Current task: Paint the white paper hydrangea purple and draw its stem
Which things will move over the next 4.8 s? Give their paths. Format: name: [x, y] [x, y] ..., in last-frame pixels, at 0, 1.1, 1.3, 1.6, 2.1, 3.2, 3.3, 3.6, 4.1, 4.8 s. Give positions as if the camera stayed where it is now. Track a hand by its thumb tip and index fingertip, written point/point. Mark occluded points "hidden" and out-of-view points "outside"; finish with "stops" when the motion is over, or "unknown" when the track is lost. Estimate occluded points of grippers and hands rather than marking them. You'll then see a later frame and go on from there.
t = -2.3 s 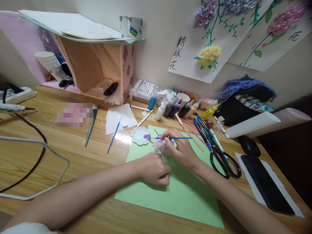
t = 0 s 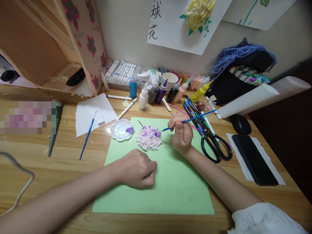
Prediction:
long blue paintbrush: [188, 121] [189, 121] [187, 121] [190, 119] [185, 121] [191, 126] [193, 125] [192, 124] [193, 123] [185, 126]

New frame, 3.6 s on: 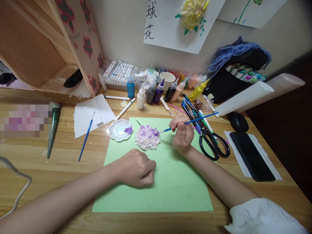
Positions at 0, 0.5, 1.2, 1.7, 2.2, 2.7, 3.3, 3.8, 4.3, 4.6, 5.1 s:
long blue paintbrush: [189, 122] [189, 122] [182, 124] [190, 125] [190, 129] [182, 130] [181, 129] [186, 132] [189, 133] [182, 133] [181, 133]
right hand: [181, 123]/[172, 130] [180, 123]/[171, 129] [174, 126]/[168, 132] [181, 126]/[172, 133] [177, 130]/[169, 135] [172, 131]/[165, 136] [171, 130]/[165, 135] [174, 133]/[167, 137] [175, 134]/[168, 137] [170, 134]/[164, 138] [170, 134]/[164, 137]

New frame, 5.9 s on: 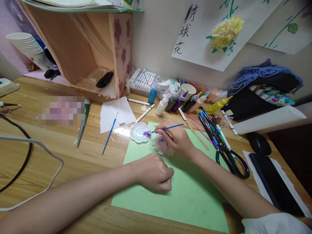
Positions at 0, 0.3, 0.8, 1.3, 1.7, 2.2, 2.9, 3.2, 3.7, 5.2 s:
long blue paintbrush: [167, 129] [175, 125] [190, 119] [188, 121] [191, 119] [192, 118] [193, 117] [193, 118] [193, 116] [189, 116]
right hand: [159, 130]/[156, 133] [169, 126]/[163, 130] [183, 120]/[175, 127] [184, 120]/[177, 129] [187, 118]/[178, 127] [188, 117]/[178, 125] [187, 117]/[177, 125] [187, 117]/[177, 125] [189, 115]/[180, 124] [187, 114]/[180, 123]

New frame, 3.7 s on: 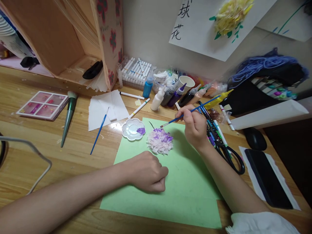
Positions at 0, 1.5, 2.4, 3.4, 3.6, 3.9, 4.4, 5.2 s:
long blue paintbrush: [190, 111] [185, 111] [188, 112] [196, 112] [187, 115] [190, 114] [190, 112] [170, 126]
right hand: [186, 111]/[176, 121] [183, 109]/[176, 119] [184, 111]/[176, 121] [188, 112]/[179, 122] [184, 114]/[177, 125] [186, 114]/[179, 124] [188, 110]/[180, 122] [163, 128]/[156, 130]

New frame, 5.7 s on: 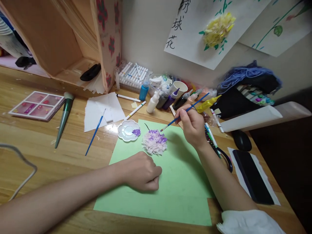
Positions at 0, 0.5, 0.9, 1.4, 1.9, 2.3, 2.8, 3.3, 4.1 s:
long blue paintbrush: [185, 112] [185, 115] [184, 116] [178, 119] [183, 116] [189, 115] [178, 121] [172, 123] [173, 126]
right hand: [181, 110]/[176, 119] [178, 116]/[173, 125] [178, 117]/[173, 124] [175, 119]/[170, 125] [175, 117]/[170, 124] [182, 115]/[174, 123] [167, 123]/[162, 129] [165, 124]/[160, 130] [167, 128]/[161, 131]

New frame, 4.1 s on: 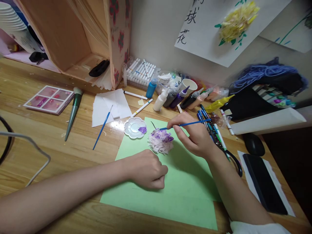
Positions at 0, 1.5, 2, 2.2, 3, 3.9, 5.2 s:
long blue paintbrush: [183, 125] [192, 119] [184, 116] [187, 114] [170, 127] [188, 115] [185, 118]
right hand: [176, 127]/[170, 130] [183, 121]/[175, 127] [180, 117]/[175, 127] [181, 115]/[175, 124] [167, 127]/[160, 129] [183, 115]/[176, 124] [181, 119]/[175, 125]

